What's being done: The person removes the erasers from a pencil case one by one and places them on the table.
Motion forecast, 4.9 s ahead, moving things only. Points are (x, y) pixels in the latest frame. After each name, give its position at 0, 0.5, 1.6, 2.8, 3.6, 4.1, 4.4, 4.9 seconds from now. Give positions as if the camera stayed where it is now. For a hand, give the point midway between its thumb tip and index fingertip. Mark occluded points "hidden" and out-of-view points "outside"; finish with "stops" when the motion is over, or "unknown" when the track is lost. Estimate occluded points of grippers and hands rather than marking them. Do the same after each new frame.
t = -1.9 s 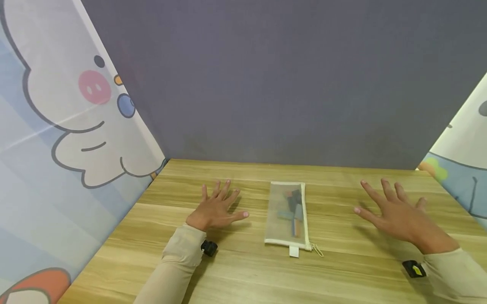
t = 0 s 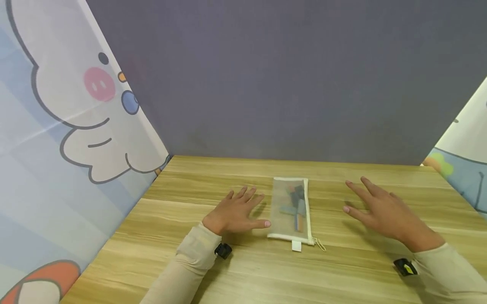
right hand: (351, 199) (346, 205) (324, 218) (314, 235) (317, 250) (320, 244) stops

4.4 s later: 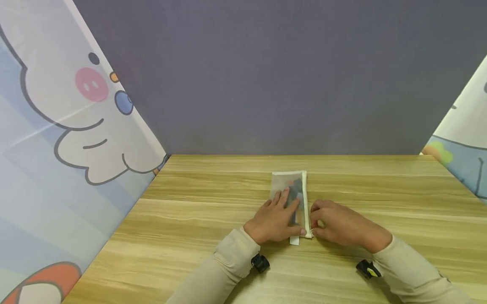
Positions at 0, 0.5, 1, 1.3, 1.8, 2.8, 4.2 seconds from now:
right hand: (317, 237) (317, 235) (317, 231) (317, 231) (318, 228) (319, 216) (315, 216)

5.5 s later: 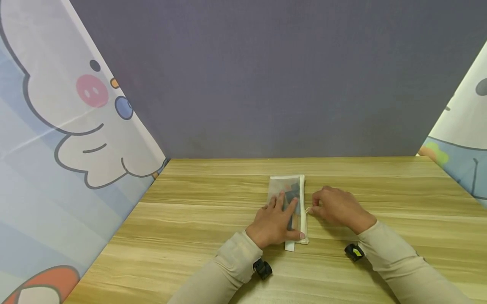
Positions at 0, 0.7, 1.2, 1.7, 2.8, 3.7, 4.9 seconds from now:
right hand: (316, 215) (317, 212) (317, 209) (318, 207) (317, 204) (317, 194) (324, 185)

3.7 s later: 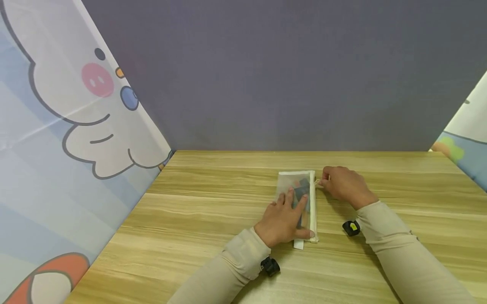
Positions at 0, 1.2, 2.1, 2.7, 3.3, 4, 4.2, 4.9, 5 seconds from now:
translucent mesh pencil case: (296, 205) (301, 207) (302, 203) (303, 201) (303, 199) stops
left hand: (313, 217) (317, 219) (320, 214) (320, 210) (320, 206) (320, 200) (320, 198) (323, 192) (325, 191)
right hand: (325, 187) (333, 179) (336, 178) (333, 188) (331, 196) (328, 198) stops

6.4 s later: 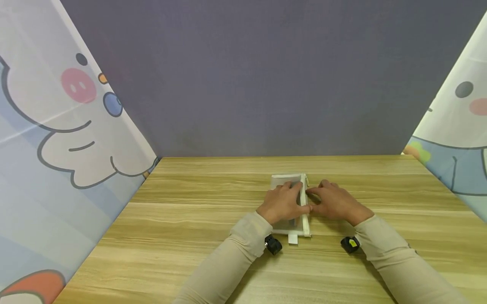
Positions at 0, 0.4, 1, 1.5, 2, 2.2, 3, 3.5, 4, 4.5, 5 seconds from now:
left hand: (311, 197) (308, 193) (305, 187) (300, 189) (294, 190) (294, 193) (290, 198) (288, 203) (287, 206) (287, 208) (286, 210)

